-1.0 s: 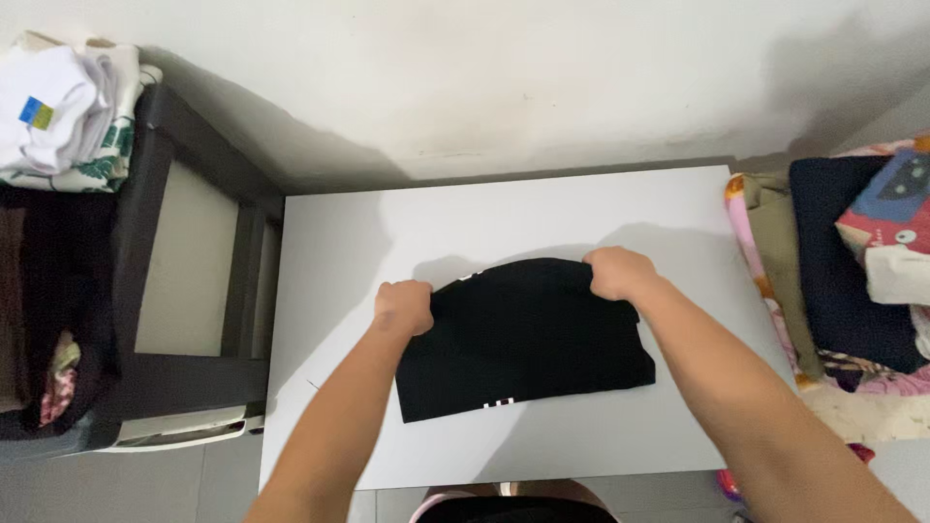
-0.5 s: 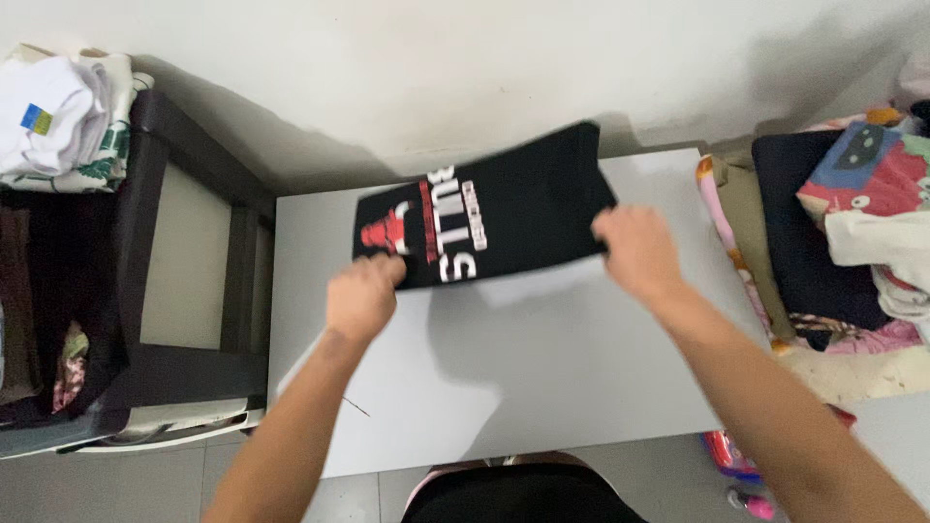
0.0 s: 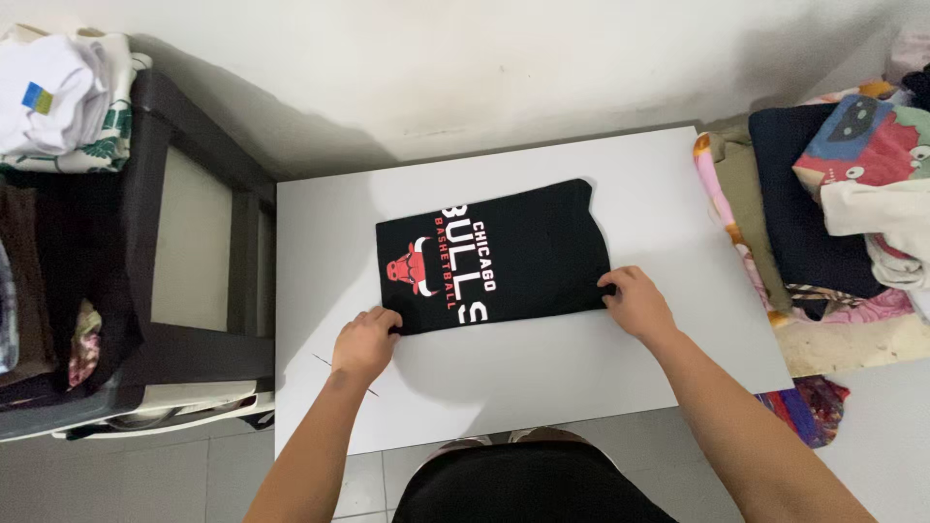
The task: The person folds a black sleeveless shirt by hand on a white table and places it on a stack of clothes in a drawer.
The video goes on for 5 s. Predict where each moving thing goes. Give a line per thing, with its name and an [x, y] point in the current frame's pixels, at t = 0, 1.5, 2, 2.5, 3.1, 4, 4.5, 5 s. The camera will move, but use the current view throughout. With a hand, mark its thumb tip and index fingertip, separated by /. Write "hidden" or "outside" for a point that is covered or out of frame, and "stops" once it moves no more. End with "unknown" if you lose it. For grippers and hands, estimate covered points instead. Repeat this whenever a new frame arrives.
black Chicago Bulls shirt: [494, 261] [493, 259] [493, 259] [493, 259] [499, 275] outside outside [89, 147]
left hand: [394, 334]/[397, 325] [436, 286]/[416, 255] [435, 290]/[416, 260] [427, 290]/[412, 260] [419, 297]/[408, 297] outside outside [25, 198]/[24, 207]
right hand: [609, 303]/[603, 287] [486, 293]/[487, 258] [484, 220]/[492, 193] [550, 243]/[560, 208] [559, 264]/[577, 260] [298, 173]/[325, 172] [148, 109]/[188, 102] [152, 118]/[182, 123]

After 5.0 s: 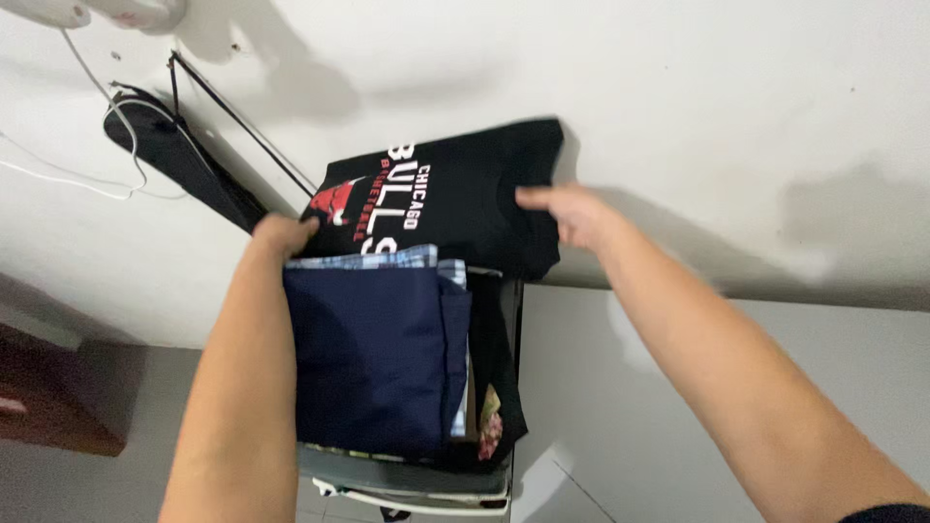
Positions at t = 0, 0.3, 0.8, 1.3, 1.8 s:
black Chicago Bulls shirt: [433, 203] [420, 195] [421, 159] [439, 177] [436, 188]
left hand: [310, 224]/[299, 231] [277, 180]/[284, 188] [270, 118]/[280, 125] [312, 193]/[299, 210] [297, 190]/[283, 194]
right hand: [519, 196]/[516, 200] [520, 177]/[512, 169] [541, 112]/[528, 111] [538, 165]/[539, 158] [559, 199]/[560, 199]

